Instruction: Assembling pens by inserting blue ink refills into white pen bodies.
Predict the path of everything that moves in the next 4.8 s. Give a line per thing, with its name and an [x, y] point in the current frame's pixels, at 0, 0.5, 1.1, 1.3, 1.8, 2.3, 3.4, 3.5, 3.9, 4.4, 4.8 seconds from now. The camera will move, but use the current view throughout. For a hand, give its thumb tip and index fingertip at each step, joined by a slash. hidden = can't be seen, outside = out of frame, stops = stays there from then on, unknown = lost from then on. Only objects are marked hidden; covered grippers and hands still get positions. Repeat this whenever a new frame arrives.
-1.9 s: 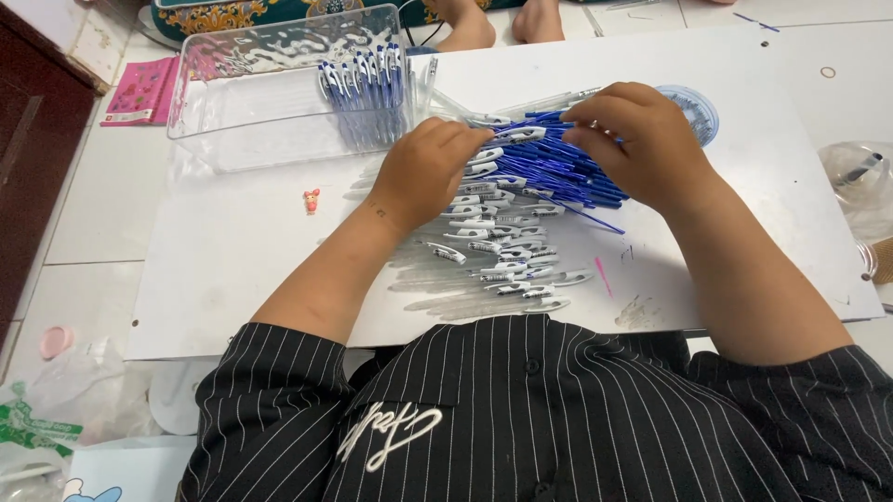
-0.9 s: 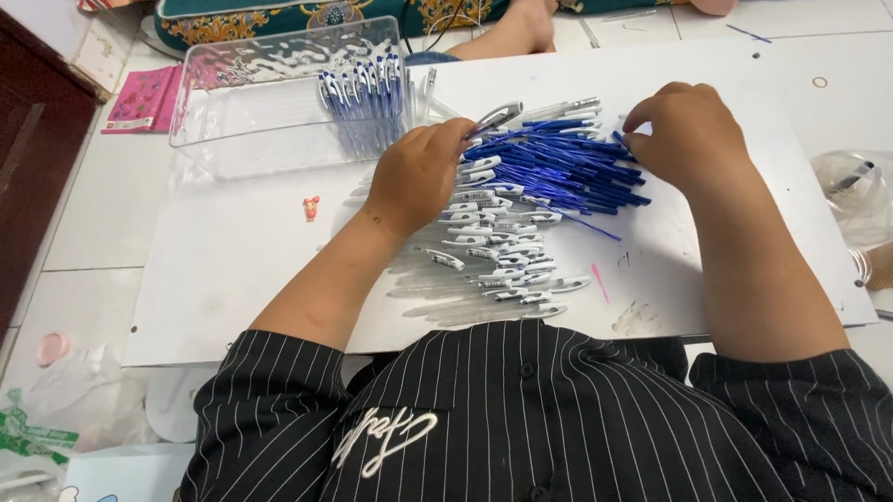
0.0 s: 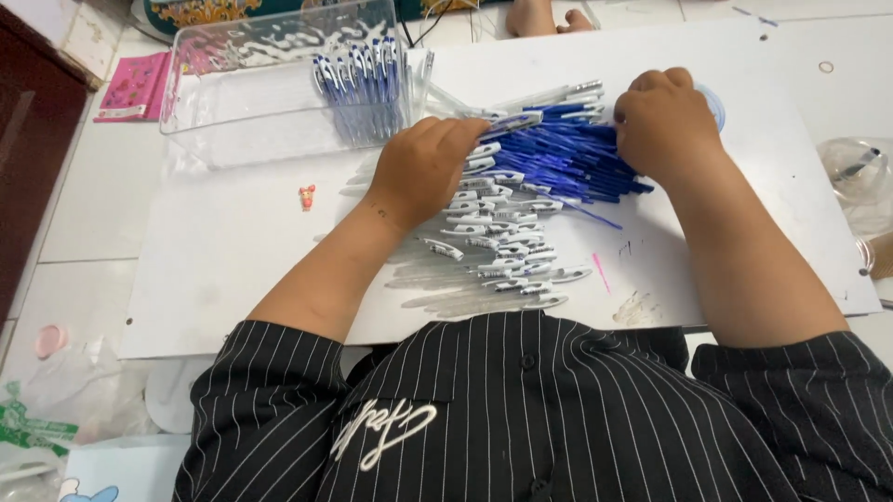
white and clear pen body: [494, 125] [495, 130] [496, 130] [498, 134] [507, 156] [495, 132] [522, 150] [520, 142] [511, 129] [516, 144] [515, 145]
left hand: [467, 143]/[484, 118] [467, 146]/[483, 124] [472, 145]/[487, 124] [476, 147]/[488, 130] [487, 170]/[505, 148] [473, 146]/[484, 133] [500, 167]/[510, 150] [498, 159]/[508, 142] [487, 149]/[496, 131] [497, 160]/[502, 148] [497, 159]/[502, 148]
right hand: [629, 121]/[625, 116] [634, 126]/[636, 119] [582, 122]/[577, 120] [567, 126]/[564, 121] [555, 134]/[547, 122] [579, 102]/[579, 107] [570, 113]/[583, 147] [582, 102]/[581, 139] [575, 104]/[573, 110] [571, 115]/[570, 126] [572, 108]/[576, 146]

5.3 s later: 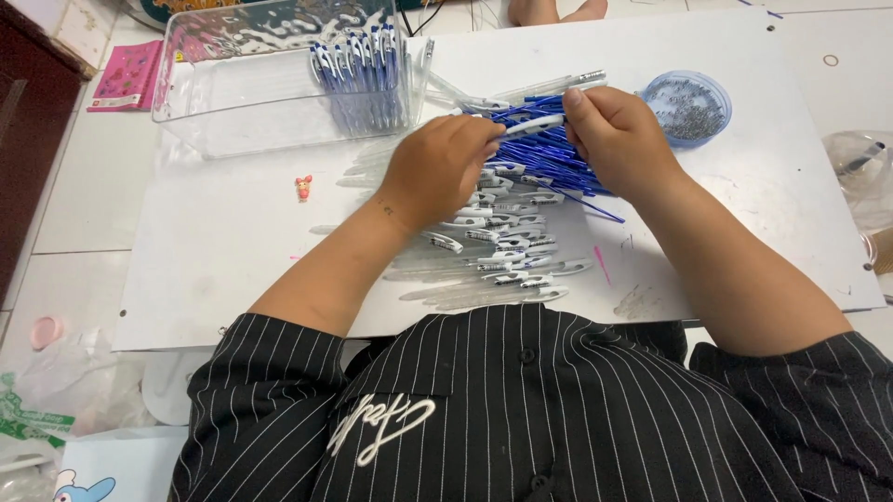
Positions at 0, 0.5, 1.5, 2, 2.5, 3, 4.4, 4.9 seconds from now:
white and clear pen body: [513, 128] [277, 46] [315, 83] stops
left hand: [492, 146]/[499, 130] [265, 73]/[255, 65] [431, 136]/[429, 113] [434, 174]/[439, 170] [436, 180]/[445, 174] [442, 176]/[447, 175] [444, 168]/[448, 166] [440, 171]/[446, 166]
right hand: [571, 93]/[575, 135] [645, 52]/[635, 84] [653, 60]/[660, 70] [696, 124]/[698, 109] [672, 135]/[679, 108] [679, 120]/[672, 110] [686, 130]/[684, 114] [686, 113]/[673, 103]

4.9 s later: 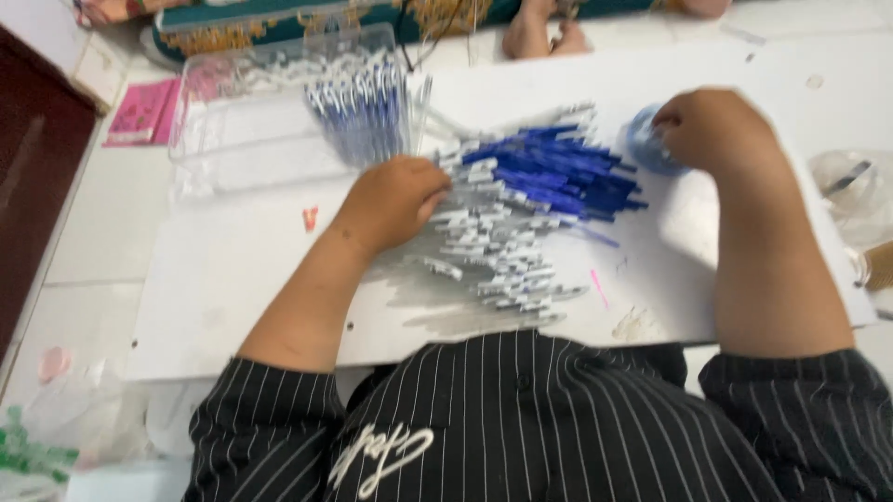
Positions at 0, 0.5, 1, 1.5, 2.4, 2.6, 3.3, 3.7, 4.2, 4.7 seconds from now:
white and clear pen body: [455, 179] [459, 181] [463, 186] [470, 181] [477, 179] [479, 178] [470, 181] [451, 155] [459, 165] [462, 168]
left hand: [438, 193]/[444, 188] [443, 194]/[445, 187] [449, 194]/[454, 185] [455, 190]/[465, 169] [457, 187]/[473, 169] [458, 188]/[474, 170] [465, 192]/[481, 176] [434, 170]/[444, 152] [446, 177]/[451, 162] [446, 179]/[454, 162]
right hand: [675, 131]/[662, 122] [648, 155]/[666, 149] [632, 117]/[636, 117] [543, 179]/[517, 166] [541, 175]/[523, 165] [544, 173]/[526, 163] [536, 189]/[519, 171] [562, 164]/[555, 146] [560, 194]/[553, 183] [580, 171]/[572, 169]

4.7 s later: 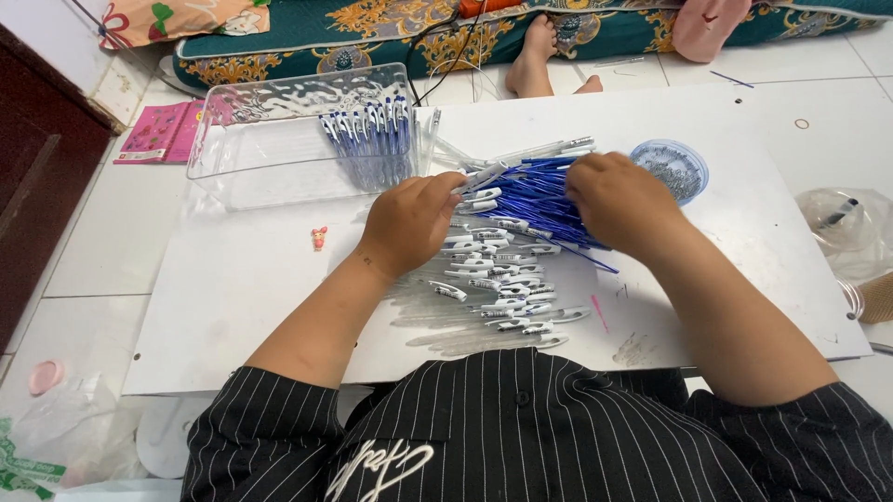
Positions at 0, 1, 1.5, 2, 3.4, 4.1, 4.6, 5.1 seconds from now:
white and clear pen body: [469, 184] [471, 186] [457, 164] [411, 146] [462, 174] [484, 200] [489, 196] [495, 203]
blue ink refill: hidden [542, 166] [488, 137] hidden hidden hidden hidden hidden
blue ink refill: hidden hidden hidden hidden [536, 164] [532, 194] [534, 191] hidden
left hand: [454, 194]/[462, 178] [455, 192]/[465, 177] [446, 181]/[447, 165] [412, 162]/[404, 152] [453, 186]/[462, 165] [468, 204]/[478, 198] [479, 207]/[485, 196] [482, 213]/[486, 208]
right hand: [583, 191]/[575, 189] [593, 150]/[583, 155] [622, 126]/[613, 88] [569, 186]/[561, 172] [575, 164]/[565, 160] [548, 187]/[537, 187] [549, 192]/[534, 183] [545, 192]/[539, 228]

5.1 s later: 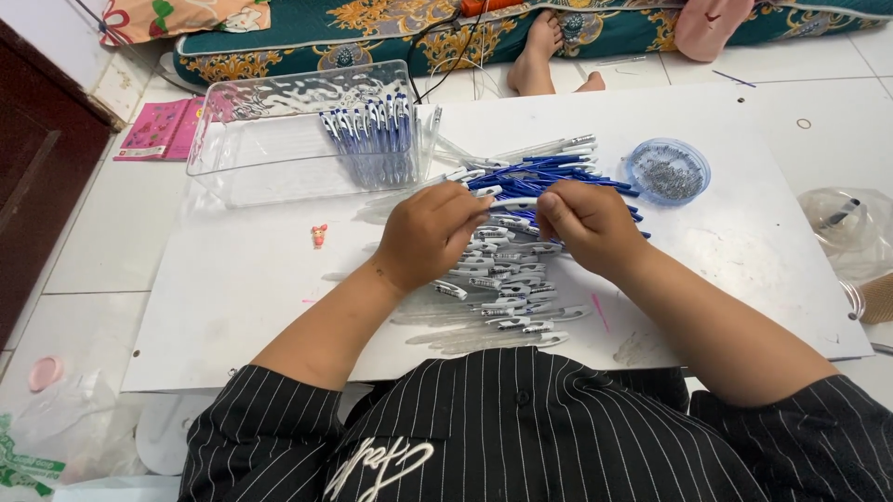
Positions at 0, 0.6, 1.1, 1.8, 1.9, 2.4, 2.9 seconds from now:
white and clear pen body: [497, 204] [496, 209] [493, 204] [286, 111] [297, 120] [310, 126] [327, 133]
left hand: [484, 213]/[488, 209] [480, 215]/[484, 213] [477, 207]/[483, 198] [287, 127]/[257, 120] [281, 136]/[271, 130] [335, 148]/[312, 137] [422, 173]/[420, 165]
right hand: [547, 193]/[540, 228] [546, 198]/[539, 220] [544, 190]/[542, 218] [603, 143]/[603, 149] [602, 143]/[602, 148] [583, 163]/[582, 168] [641, 130]/[643, 131]

